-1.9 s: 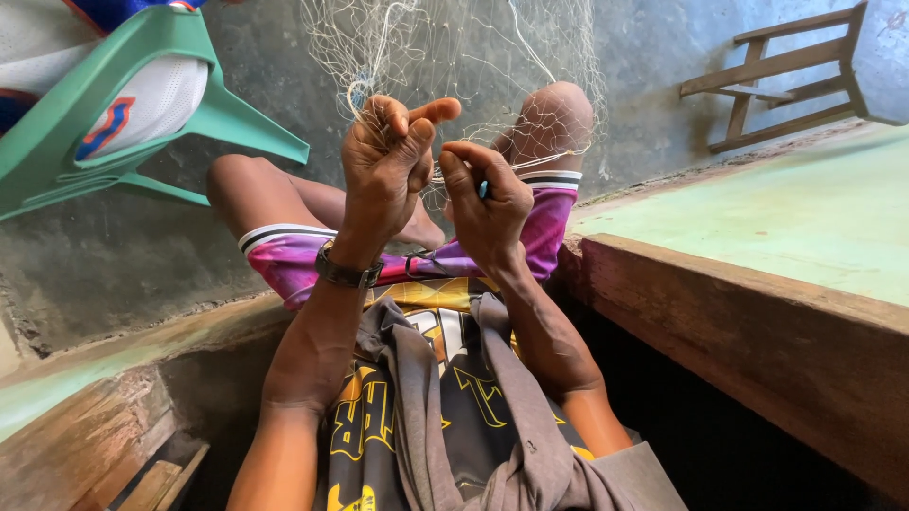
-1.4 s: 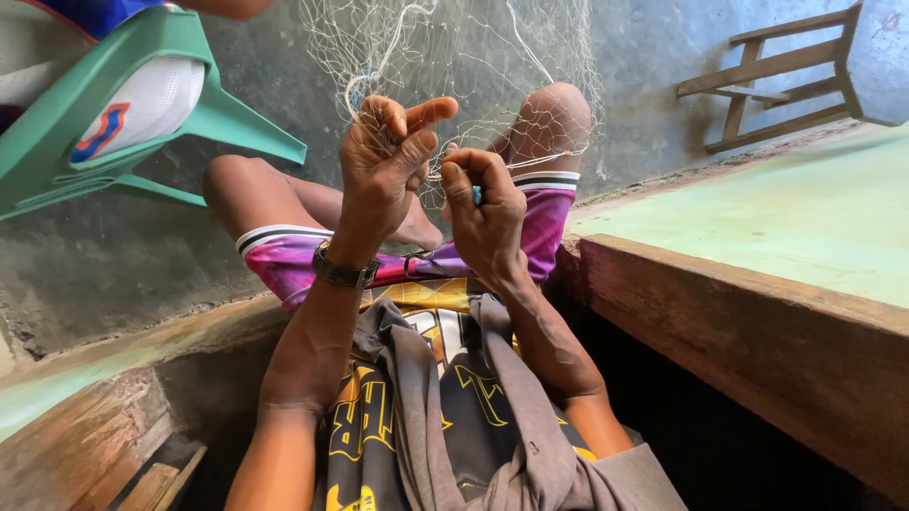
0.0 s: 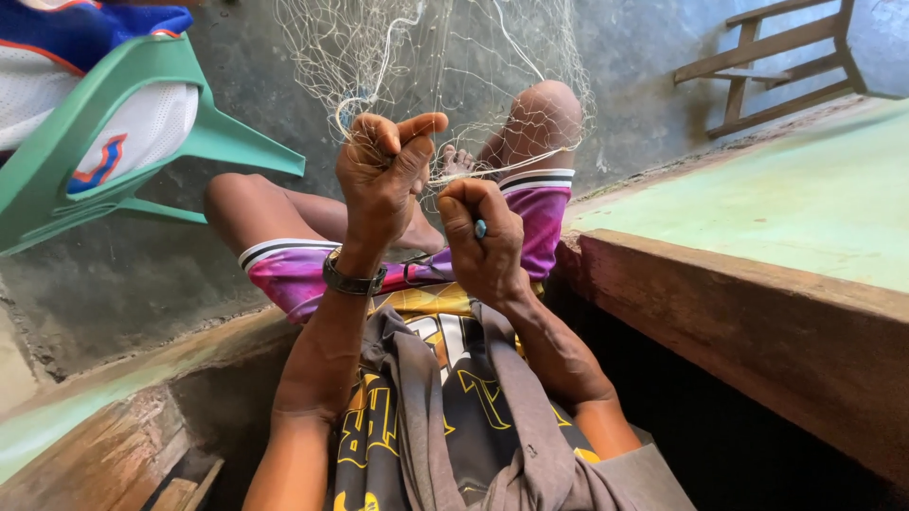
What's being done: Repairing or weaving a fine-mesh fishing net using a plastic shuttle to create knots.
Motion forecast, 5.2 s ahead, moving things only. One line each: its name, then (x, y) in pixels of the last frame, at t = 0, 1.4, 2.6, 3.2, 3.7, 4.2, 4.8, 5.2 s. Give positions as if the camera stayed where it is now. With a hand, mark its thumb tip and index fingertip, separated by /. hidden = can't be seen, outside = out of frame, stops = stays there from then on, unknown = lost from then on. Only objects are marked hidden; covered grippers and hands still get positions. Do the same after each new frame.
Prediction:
white fine-mesh fishing net: (433, 74) (411, 61) (390, 57) (396, 35) (413, 23) outside (409, 26) (400, 32)
blue plastic netting shuttle: (480, 227) (494, 200) (513, 195) (475, 150) (438, 107) (428, 105) (513, 124) (438, 100)
left hand: (428, 137)/(391, 151) (391, 101)/(356, 120) (387, 125)/(352, 132) (380, 91)/(357, 125) (403, 86)/(383, 115) (433, 80)/(429, 94) (397, 87)/(378, 115) (393, 94)/(372, 127)
right hand: (447, 196)/(441, 195) (456, 185)/(450, 189) (471, 188)/(466, 176) (434, 163)/(419, 138) (439, 108)/(440, 86) (431, 167)/(452, 58) (505, 128)/(476, 112) (442, 107)/(451, 100)

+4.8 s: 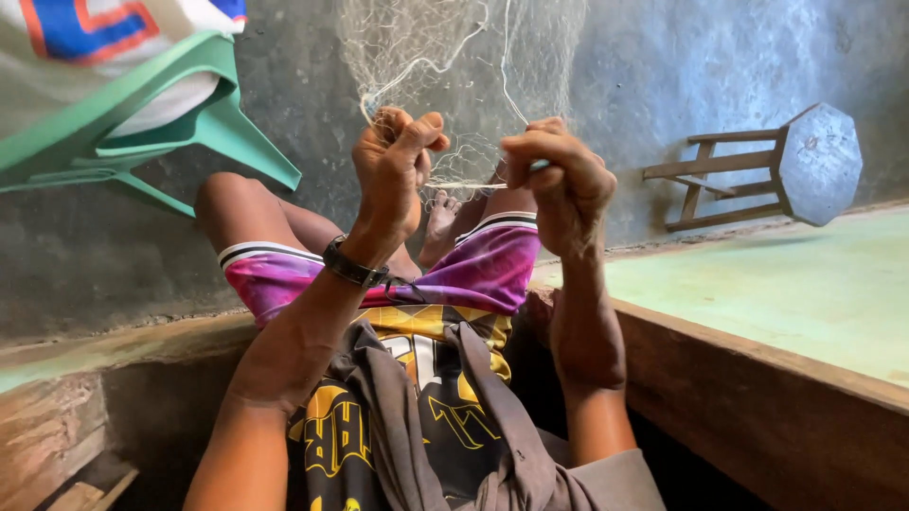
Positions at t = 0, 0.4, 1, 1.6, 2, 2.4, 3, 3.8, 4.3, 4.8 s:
white fine-mesh fishing net: (457, 74) (451, 76) (456, 82) (468, 78) (472, 90) (406, 85) (371, 96) (355, 82) (366, 77) (368, 94)
blue plastic netting shuttle: (538, 165) (470, 137) (462, 137) (474, 142) (592, 201) (548, 246) (433, 274) (497, 284) (533, 289) (670, 320)
left hand: (435, 120)/(413, 138) (432, 124)/(408, 146) (426, 125)/(401, 144) (449, 133)/(431, 147) (458, 125)/(436, 143) (426, 136)/(398, 142) (377, 156)/(336, 156) (296, 114)/(300, 100) (271, 165)/(312, 180) (268, 177)/(267, 172)
right hand: (533, 166)/(507, 150) (472, 143)/(481, 139) (462, 143)/(471, 135) (463, 146)/(479, 111) (605, 210)/(604, 196) (567, 250)/(562, 237) (431, 281)/(426, 279) (393, 319)/(386, 289) (549, 278)/(537, 264) (664, 332)/(660, 302)

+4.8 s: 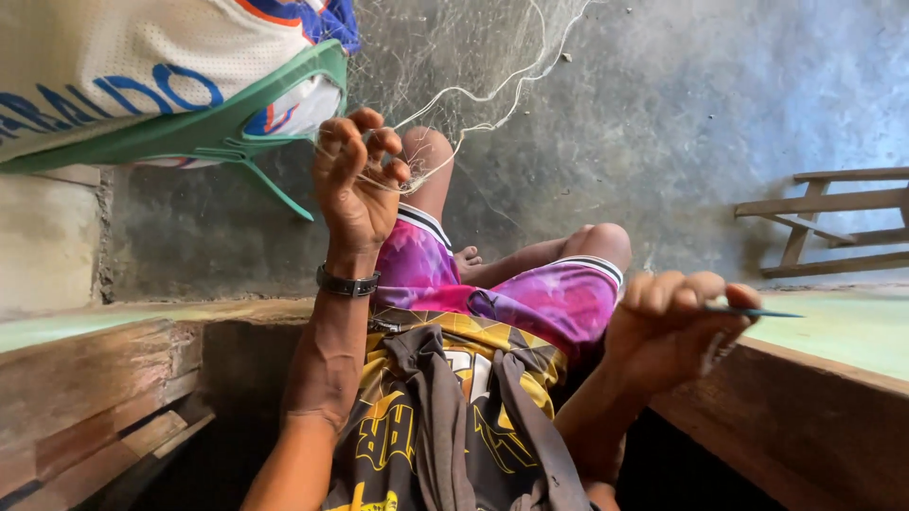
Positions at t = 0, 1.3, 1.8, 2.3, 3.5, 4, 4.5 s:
white fine-mesh fishing net: (447, 74) (505, 37) (434, 35) (467, 27) (395, 68) (404, 71) (382, 78)
blue plastic netting shuttle: (739, 311) (513, 181) (577, 194) (543, 195) (553, 150) (547, 138) (593, 43)
left hand: (356, 139)/(356, 138) (474, 186)/(455, 172) (400, 126)/(377, 124) (375, 131)/(353, 119) (355, 141)/(336, 124) (372, 149)/(347, 129) (402, 153)/(366, 152)
right hand: (731, 325)/(726, 290) (501, 187)/(514, 163) (560, 207)/(560, 167) (510, 195)/(509, 179) (500, 144)/(507, 145) (490, 127)/(498, 128) (530, 14)/(563, 57)

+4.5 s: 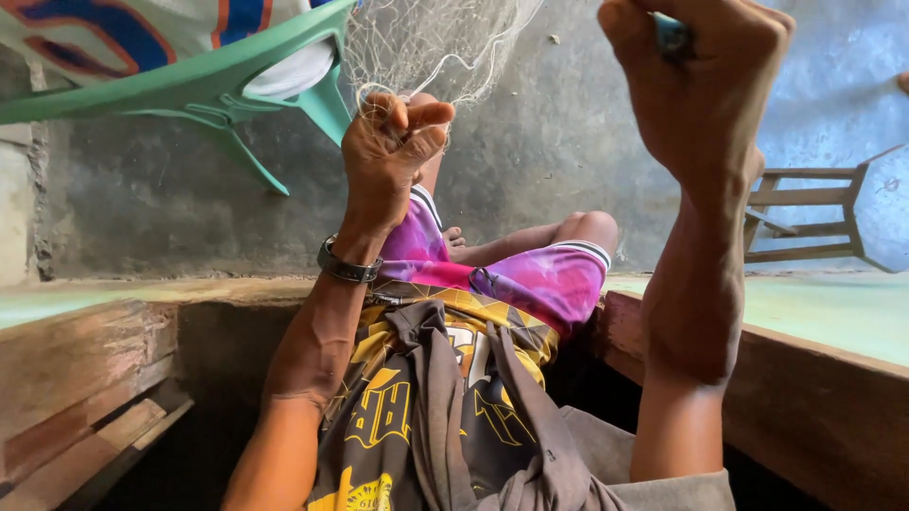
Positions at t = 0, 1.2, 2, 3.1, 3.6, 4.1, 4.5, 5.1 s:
white fine-mesh fishing net: (429, 50) (421, 56) (467, 60) (459, 69) (453, 73) (483, 65) (529, 38) outside
blue plastic netting shuttle: (670, 34) hidden (490, 141) (555, 171) (677, 86) (725, 55) (757, 34) (747, 126)
left hand: (441, 132)/(405, 128) (461, 142)/(412, 152) (473, 151)/(430, 153) (414, 154)/(397, 134) (443, 167)/(419, 137) (476, 166)/(452, 146) (502, 160)/(477, 153) (476, 164)/(448, 160)

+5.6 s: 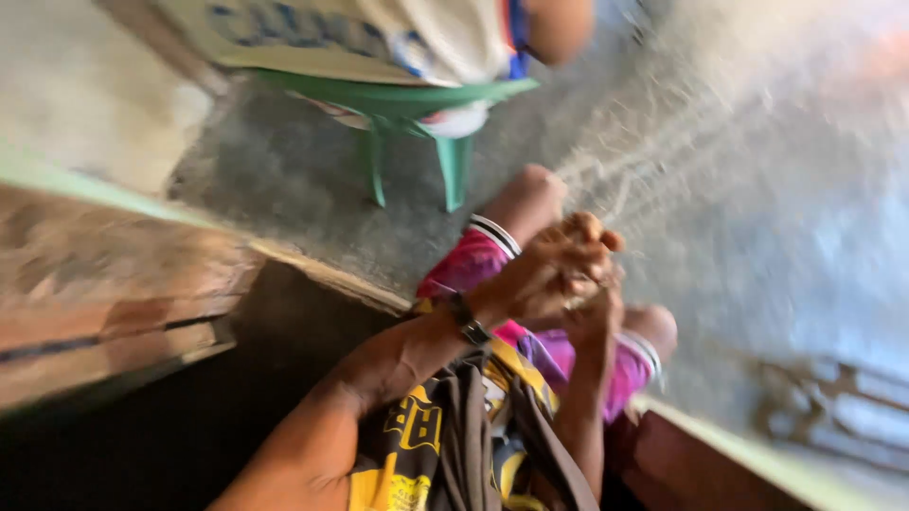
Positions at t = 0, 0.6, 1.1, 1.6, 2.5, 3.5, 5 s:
white fine-mesh fishing net: (682, 128) (652, 235) (662, 227) (662, 214) (648, 207) (659, 203) (668, 222)
blue plastic netting shuttle: (740, 349) (653, 401) (636, 385) (629, 369) (527, 350) (491, 336) (628, 240)
left hand: (602, 250)/(587, 238) (610, 233)/(622, 219) (592, 202)/(608, 223) (591, 204)/(596, 214) (586, 236)/(572, 226) (595, 251)/(572, 228) (591, 230)/(584, 226)
right hand: (572, 306)/(591, 281) (642, 370)/(640, 375) (624, 355)/(622, 361) (620, 346)/(616, 352) (514, 330)/(517, 317) (482, 343)/(498, 305) (625, 241)/(644, 227)

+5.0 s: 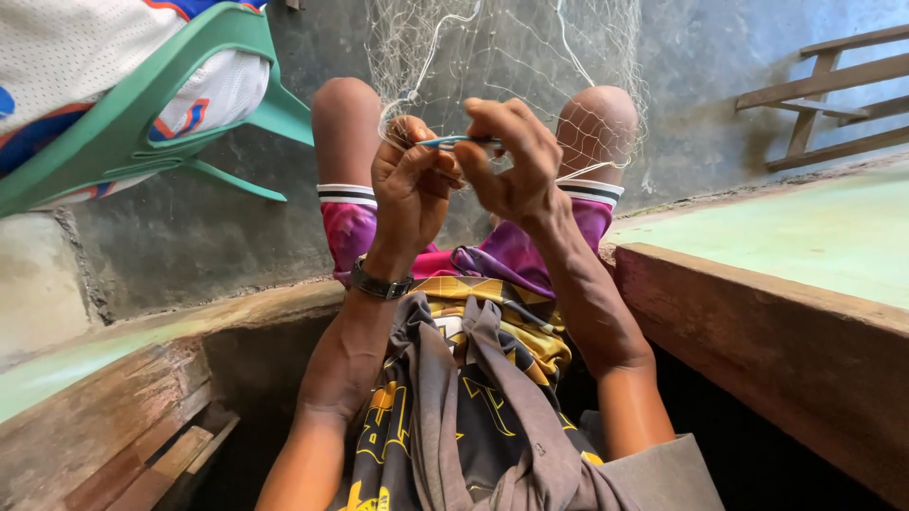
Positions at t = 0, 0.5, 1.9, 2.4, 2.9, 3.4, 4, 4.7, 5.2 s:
white fine-mesh fishing net: (504, 78) (507, 87) (503, 83) (488, 86) (483, 91) (481, 73) (476, 74) (459, 62) (445, 61)
blue plastic netting shuttle: (457, 141) hidden (557, 210) (597, 210) (744, 246) (703, 214) (544, 116) (456, 145) (444, 120)
left hand: (429, 141)/(420, 140) (429, 137)/(417, 137) (459, 143)/(436, 143) (458, 161)/(426, 151) (451, 154)/(427, 154) (423, 142)/(393, 147) (402, 139)/(374, 157) (413, 164)/(382, 181) (412, 168)/(384, 185)
right hand: (455, 142)/(464, 113) (424, 287)/(409, 273) (551, 235)/(546, 204) (537, 200)/(536, 194) (651, 199)/(662, 202) (634, 193)/(649, 183) (559, 119)/(553, 104) (460, 132)/(468, 129) (442, 106)/(453, 108)

